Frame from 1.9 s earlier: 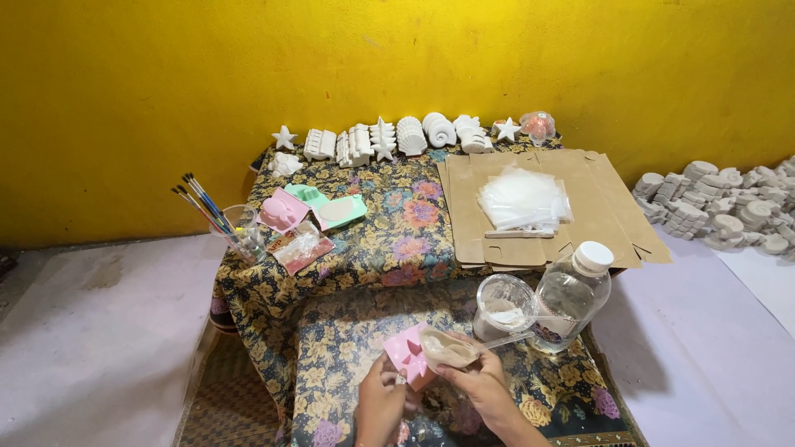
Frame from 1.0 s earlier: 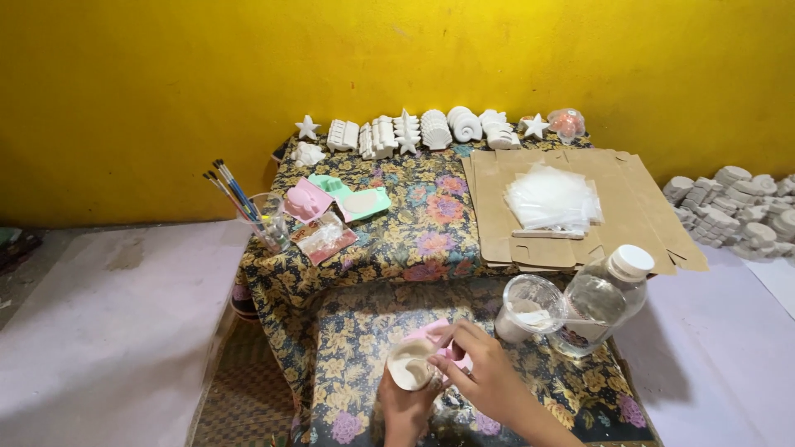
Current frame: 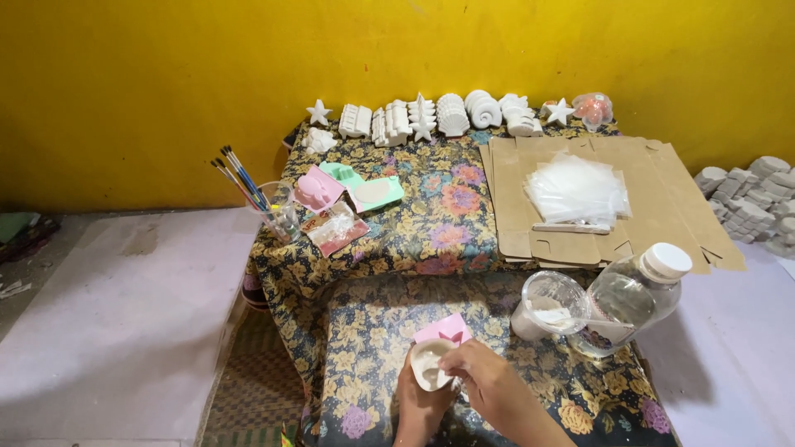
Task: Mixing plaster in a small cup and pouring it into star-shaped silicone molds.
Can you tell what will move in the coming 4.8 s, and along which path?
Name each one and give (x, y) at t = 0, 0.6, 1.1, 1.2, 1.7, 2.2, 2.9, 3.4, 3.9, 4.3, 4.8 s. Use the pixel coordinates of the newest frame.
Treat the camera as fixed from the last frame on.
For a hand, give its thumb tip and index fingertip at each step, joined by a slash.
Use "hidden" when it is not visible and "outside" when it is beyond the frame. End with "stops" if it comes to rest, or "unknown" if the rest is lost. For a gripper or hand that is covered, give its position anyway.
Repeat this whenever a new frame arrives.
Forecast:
small plastic mixing cup: (434, 365) (425, 359) (426, 359) (431, 361) (435, 363) (432, 359) (430, 363) (431, 363) (427, 363) (430, 364) (453, 374)
clear plastic spoon coated in plaster: (439, 365) (453, 357) (446, 351) (445, 354) (446, 354) (446, 363) (457, 354) (457, 357) (453, 356) (456, 358) (477, 371)
clear plastic powder spoon: (575, 320) (575, 320) (575, 320) (575, 320) (575, 320) (575, 320) (586, 319) (570, 303) (572, 307) (592, 305) (534, 330)
left hand: (459, 376)/(441, 348) (449, 373)/(415, 340) (452, 374)/(424, 339) (454, 377)/(430, 344) (455, 379)/(434, 345) (456, 365)/(433, 345) (471, 366)/(456, 347) (467, 367)/(456, 347) (458, 373)/(446, 341) (450, 370)/(436, 340) (484, 398)/(466, 345)
right hand: (457, 372)/(446, 369) (464, 346)/(459, 353) (464, 363)/(459, 361) (462, 362)/(456, 361) (470, 362)/(457, 360) (461, 364)/(454, 367) (600, 321)/(595, 323) (591, 303)/(581, 297) (606, 298)/(587, 306) (635, 300)/(615, 306) (588, 319)/(562, 332)

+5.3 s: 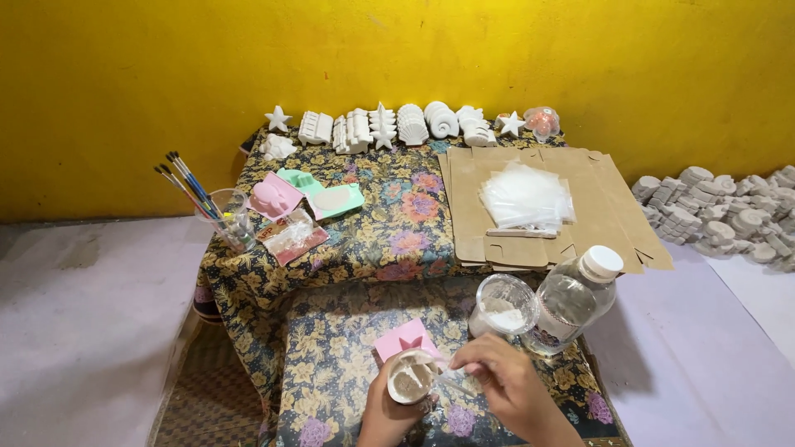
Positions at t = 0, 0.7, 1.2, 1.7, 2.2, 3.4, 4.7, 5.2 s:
clear plastic spoon coated in plaster: (436, 375) (432, 367) (433, 365) (423, 368) (411, 370) (413, 372) (420, 376) (405, 386)
clear plastic powder spoon: (439, 366) (515, 316) (528, 320) stops
left hand: (439, 398)/(419, 349) (437, 395)/(424, 351) (435, 395)/(417, 348) (433, 386)/(418, 351) (421, 396)/(407, 351) (421, 389)/(407, 355) stops
right hand: (464, 364)/(452, 367) (573, 314)/(546, 322) (528, 324)/(564, 273) (431, 367)/(423, 368) (427, 377)/(415, 381) (424, 374)/(417, 375) (435, 359)/(424, 359) (413, 384)/(407, 389)

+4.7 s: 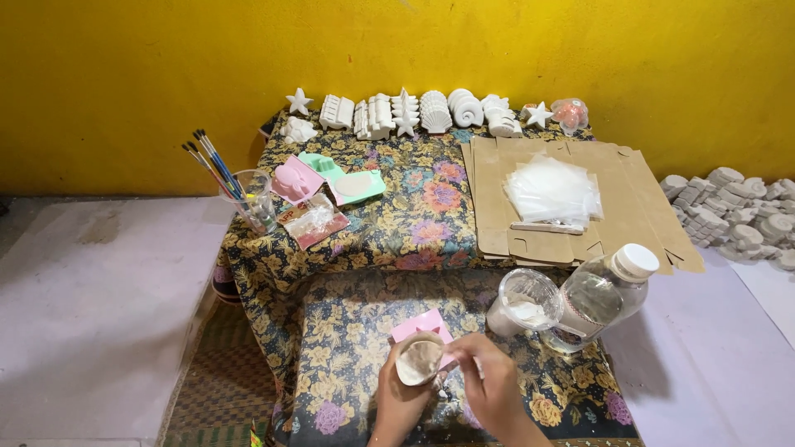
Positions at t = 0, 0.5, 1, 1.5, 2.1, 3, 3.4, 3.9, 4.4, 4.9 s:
small plastic mixing cup: (419, 360) (421, 363) (421, 363) (421, 363) (424, 363) (421, 364) (418, 363) (404, 351) (408, 352) (414, 354)
clear plastic spoon coated in plaster: (442, 366) (426, 376) (423, 369) (421, 365) (455, 351) (440, 367) (438, 364) (436, 352) (446, 337) (441, 346)
left hand: (441, 379)/(429, 338) (439, 379)/(424, 347) (437, 379)/(424, 346) (448, 376)/(426, 345) (445, 376)/(427, 347) (445, 372)/(419, 338) (439, 370)/(419, 342) (426, 364)/(390, 333) (429, 365)/(399, 334) (437, 370)/(409, 338)
right hand: (458, 351)/(446, 350) (435, 374)/(428, 378) (431, 367)/(425, 371) (427, 385)/(419, 366) (518, 310)/(492, 323) (451, 363)/(443, 356) (448, 362)/(439, 352) (463, 337)/(444, 344) (482, 326)/(464, 331) (470, 331)/(451, 343)

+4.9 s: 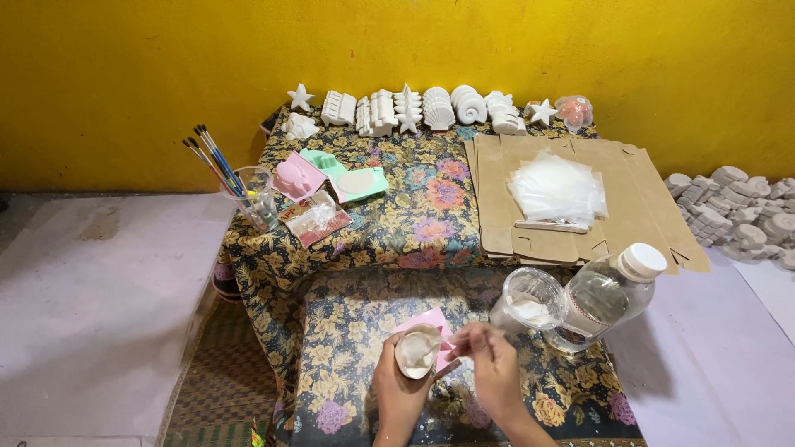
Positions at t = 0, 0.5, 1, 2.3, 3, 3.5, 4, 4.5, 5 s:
small plastic mixing cup: (416, 353) (414, 352) (409, 348) (371, 339) (377, 342) (386, 344) (413, 353) stops
clear plastic spoon coated in plaster: (443, 345) (431, 360) (439, 349) (468, 331) (444, 350) (463, 337) (427, 360) (446, 349) (454, 340)
left hand: (439, 369)/(411, 337) (441, 370)/(411, 336) (432, 361)/(399, 329) (396, 365)/(365, 330) (401, 372)/(364, 334) (407, 376)/(373, 333) (434, 371)/(409, 337) stops
right hand: (474, 331)/(454, 342) (447, 369)/(432, 363) (468, 334)/(451, 341) (508, 323)/(487, 326) (450, 353)/(445, 351) (481, 342)/(471, 338) (434, 377)/(430, 366) (469, 338)/(450, 344) (484, 329)/(466, 334)

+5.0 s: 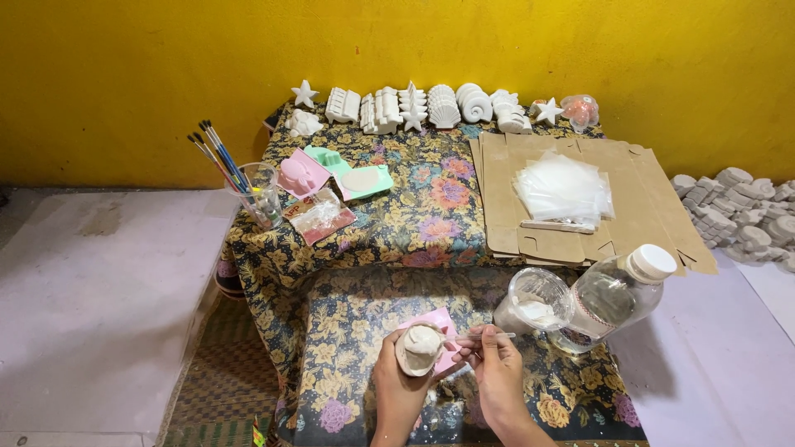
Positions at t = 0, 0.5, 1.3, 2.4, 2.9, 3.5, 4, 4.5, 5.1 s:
small plastic mixing cup: (417, 351) (396, 342) (395, 342) (397, 342) (401, 344) (414, 350) (407, 348) (413, 350) (387, 340)
clear plastic spoon coated in plaster: (458, 339) (474, 328) (457, 340) (450, 343) (473, 334) (432, 361) (438, 346) (456, 337) (474, 332)
left hand: (441, 366)/(411, 331) (417, 367)/(387, 331) (416, 360)/(387, 327) (417, 367)/(386, 327) (423, 365)/(393, 329) (434, 365)/(405, 330) (414, 363)/(391, 328) (432, 361)/(407, 331) (406, 363)/(377, 325)
right hand: (489, 329)/(471, 333) (510, 318)/(491, 322) (470, 346)/(463, 339) (465, 345)/(459, 337) (502, 347)/(492, 339) (452, 378)/(436, 378) (462, 344)/(450, 344) (478, 330)/(469, 329) (505, 324)/(494, 321)

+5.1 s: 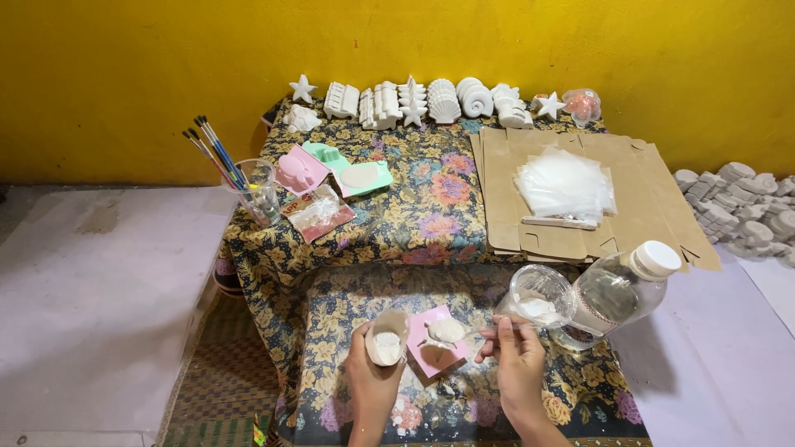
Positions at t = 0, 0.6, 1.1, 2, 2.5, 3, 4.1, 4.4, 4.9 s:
small plastic mixing cup: (386, 339) (390, 339) (390, 341) (387, 340) (384, 337) (385, 339) (377, 336) (366, 341) (366, 341)
clear plastic spoon coated in plaster: (475, 330) (460, 338) (459, 336) (459, 331) (441, 345) (466, 327) (398, 302) (382, 306) (382, 306)
left hand: (406, 361)/(377, 324) (409, 364)/(378, 324) (411, 360)/(381, 323) (408, 367)/(379, 328) (401, 363)/(376, 330) (404, 365)/(376, 331) (397, 357)/(358, 319) (404, 370)/(330, 335) (416, 364)/(420, 367)
right hand: (505, 322)/(494, 320) (473, 346)/(462, 340) (476, 346)/(463, 335) (468, 338)/(462, 329) (462, 347)/(446, 343) (478, 333)/(472, 325) (467, 342)/(470, 322) (465, 339)/(463, 332) (459, 344)/(452, 350)

